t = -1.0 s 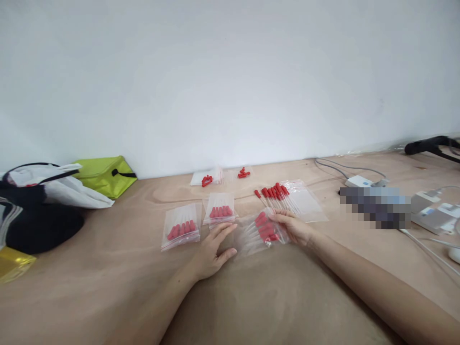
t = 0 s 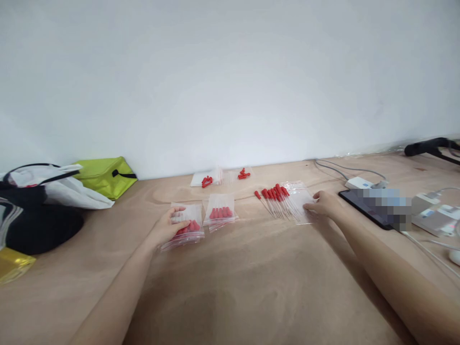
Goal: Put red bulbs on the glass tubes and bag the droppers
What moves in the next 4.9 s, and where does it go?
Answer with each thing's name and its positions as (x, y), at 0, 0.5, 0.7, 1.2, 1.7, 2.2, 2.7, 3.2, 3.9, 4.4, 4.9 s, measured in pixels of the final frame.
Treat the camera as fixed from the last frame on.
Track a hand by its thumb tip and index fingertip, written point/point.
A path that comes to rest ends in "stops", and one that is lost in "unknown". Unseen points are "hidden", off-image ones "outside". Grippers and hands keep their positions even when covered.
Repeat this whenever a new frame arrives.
clear zip bag: (298, 202) (302, 179) (277, 177) (255, 245) (252, 245) (253, 238) (252, 232) (242, 222) (245, 242) stops
clear zip bag of droppers: (221, 210) (221, 210) (221, 210) (221, 210) (221, 210) (221, 210) (210, 211) stops
glass dropper with red bulb: hidden hidden hidden hidden hidden hidden hidden hidden (285, 196) (286, 193) (283, 216)
left hand: (194, 221)/(187, 210) (215, 224)/(215, 217) (228, 238)/(229, 220) (239, 258)/(253, 256) (236, 256)/(247, 258) (246, 244)/(250, 220) (229, 236)/(240, 225) (230, 231)/(241, 219) (260, 271)/(255, 247) (245, 261)/(252, 241) (249, 260)/(254, 241)
right hand: (306, 206)/(313, 200) (314, 184)/(313, 184) (294, 194)/(292, 195) (267, 222)/(261, 220) (262, 239)/(264, 238) (261, 240)/(253, 215) (258, 230)/(252, 204) (310, 197)/(317, 190) (280, 194)/(281, 197) (283, 192)/(288, 188) (280, 212)/(289, 202)

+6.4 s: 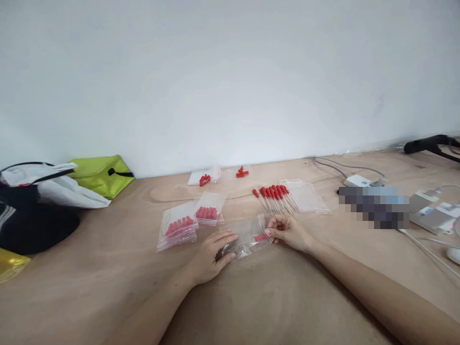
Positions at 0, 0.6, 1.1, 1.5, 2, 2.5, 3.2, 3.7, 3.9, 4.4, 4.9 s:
glass dropper with red bulb: hidden (279, 196) (281, 192) (285, 211) (267, 224) (248, 239) stops
glass dropper with red bulb: (260, 199) (260, 199) (260, 199) (260, 199) (260, 199) (260, 199) (260, 188) (284, 211) (280, 211) (265, 224) (252, 232)
left hand: (233, 254)/(239, 239) (232, 254)/(230, 252) (233, 255)/(236, 245) (233, 254)/(237, 244) (233, 254)/(237, 235) (233, 253)/(239, 239) (233, 253)/(243, 242) (234, 253)/(242, 242) (234, 253)/(241, 242) (234, 253)/(239, 234) (234, 252)/(237, 232)
right hand: (265, 232)/(270, 232) (275, 199)/(277, 201) (278, 194)/(283, 201) (281, 210)/(292, 196) (275, 215)/(277, 215) (262, 235)/(265, 246) (262, 192)/(262, 178) (287, 205)/(291, 202) (284, 206)/(288, 206) (268, 222)/(275, 220) (261, 229)/(260, 228)

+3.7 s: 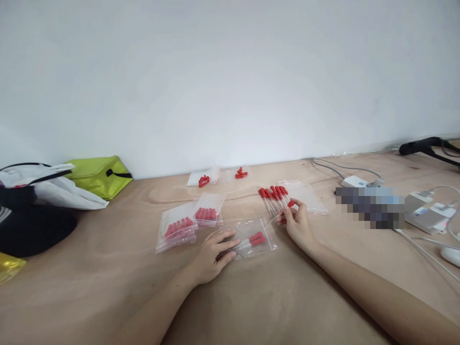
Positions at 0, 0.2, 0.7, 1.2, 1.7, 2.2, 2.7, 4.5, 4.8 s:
glass dropper with red bulb: (283, 212) (279, 212) (264, 225) (251, 233) (247, 235) (247, 235) (247, 235) hidden hidden
glass dropper with red bulb: hidden hidden hidden hidden (274, 197) (277, 201) (277, 212) (248, 234) (248, 234)
glass dropper with red bulb: hidden hidden hidden hidden hidden hidden hidden (271, 196) (278, 205)
left hand: (233, 254)/(241, 243) (233, 254)/(241, 243) (234, 254)/(239, 235) (233, 253)/(237, 233) (232, 253)/(242, 241) (232, 255)/(239, 235) (233, 254)/(238, 233) (233, 254)/(240, 238) (233, 255)/(240, 237)
right hand: (285, 206)/(290, 202) (283, 207)/(287, 206) (267, 223)/(274, 221) (261, 230)/(259, 229) (272, 199)/(274, 199) (276, 197)/(280, 186) (279, 207)/(284, 207) (270, 199)/(268, 193) (276, 199)/(286, 186)

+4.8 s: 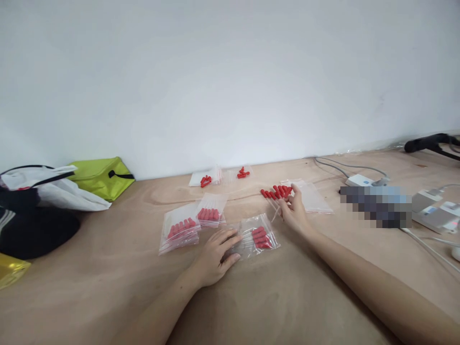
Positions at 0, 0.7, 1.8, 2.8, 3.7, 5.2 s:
clear zip bag: (252, 237) (251, 237) (252, 210) (244, 208) stops
clear zip bag: (310, 196) (310, 196) (310, 196) (305, 198) (259, 271) (255, 255)
glass dropper with red bulb: (281, 204) (261, 222) hidden hidden hidden hidden
left hand: (236, 255)/(243, 237) (236, 255)/(241, 229) (235, 253)/(239, 229) (246, 243)/(248, 225) (239, 264)/(247, 245) (241, 267)/(248, 245)
right hand: (280, 199)/(289, 185) (264, 220)/(269, 218) (265, 211)/(270, 212) (310, 196)/(317, 199) (249, 236)/(251, 234) (279, 221)/(285, 212)

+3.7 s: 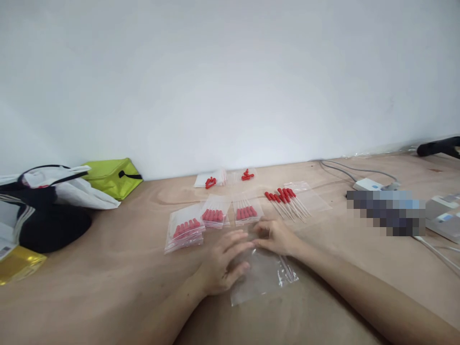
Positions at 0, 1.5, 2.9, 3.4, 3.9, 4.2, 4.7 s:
clear zip bag: (262, 273) (259, 257) (258, 254) stops
glass dropper with red bulb: hidden (285, 229) (263, 244) (260, 249) stops
glass dropper with red bulb: hidden (270, 209) (270, 209) (270, 209) (283, 213) (293, 217) (282, 227)
left hand: (243, 266)/(251, 247) (244, 269)/(252, 247) (240, 256)/(246, 248) (243, 263)/(244, 251) (240, 258)/(245, 249) stops
right hand: (253, 238)/(254, 236) (284, 224)/(289, 215) (273, 242)/(268, 239) (278, 212)/(277, 212) unknown

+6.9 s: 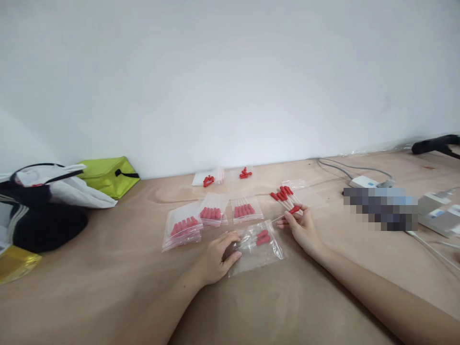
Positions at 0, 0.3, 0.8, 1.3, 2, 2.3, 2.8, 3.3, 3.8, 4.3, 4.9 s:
glass dropper with red bulb: (287, 215) (282, 222) (252, 238) stops
glass dropper with red bulb: (280, 203) (280, 203) (280, 203) (280, 203) (291, 217) (287, 223) (291, 217) (290, 218) (269, 229) (250, 234) (251, 237)
left hand: (239, 253)/(242, 244) (238, 254)/(242, 243) (238, 253)/(242, 242) (238, 254)/(245, 239) (239, 257)/(237, 223) (238, 257)/(236, 223) (239, 257)/(238, 225) (239, 257)/(239, 226) (239, 256)/(243, 229) stops
right hand: (285, 212)/(294, 208) (281, 219)/(286, 216) (270, 231)/(270, 230) (280, 201)/(278, 197) (287, 212)/(297, 206) (284, 217)/(292, 212) (293, 211)/(296, 209) (290, 212)/(295, 212) (271, 230)/(274, 225) (266, 233)/(263, 232) (268, 254)/(271, 242)

